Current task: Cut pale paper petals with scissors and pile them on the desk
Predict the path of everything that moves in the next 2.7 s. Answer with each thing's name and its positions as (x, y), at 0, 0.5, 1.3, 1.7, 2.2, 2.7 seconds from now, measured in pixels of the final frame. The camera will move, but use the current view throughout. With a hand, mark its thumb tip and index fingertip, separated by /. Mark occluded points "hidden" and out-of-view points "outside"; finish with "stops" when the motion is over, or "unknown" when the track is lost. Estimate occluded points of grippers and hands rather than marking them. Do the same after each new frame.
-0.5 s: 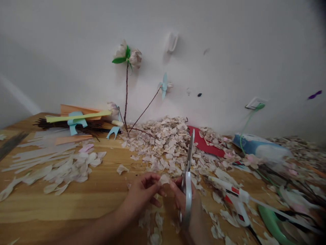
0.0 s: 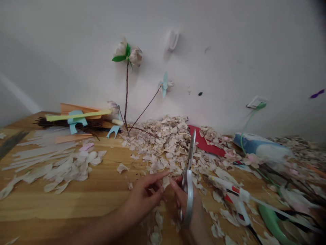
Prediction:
gray-handled scissors: (188, 175) (177, 178) (198, 175) (198, 176) (198, 177) (195, 176)
left hand: (168, 189)/(169, 174) (169, 183)/(168, 185) (169, 179)/(165, 183) (172, 185)/(166, 179) (168, 181)/(161, 182) (167, 180)/(162, 181)
right hand: (171, 178)/(176, 182) (169, 187)/(166, 189) (173, 180)/(182, 180) (172, 181)/(180, 182) (170, 181)/(180, 181) (169, 181)/(179, 181)

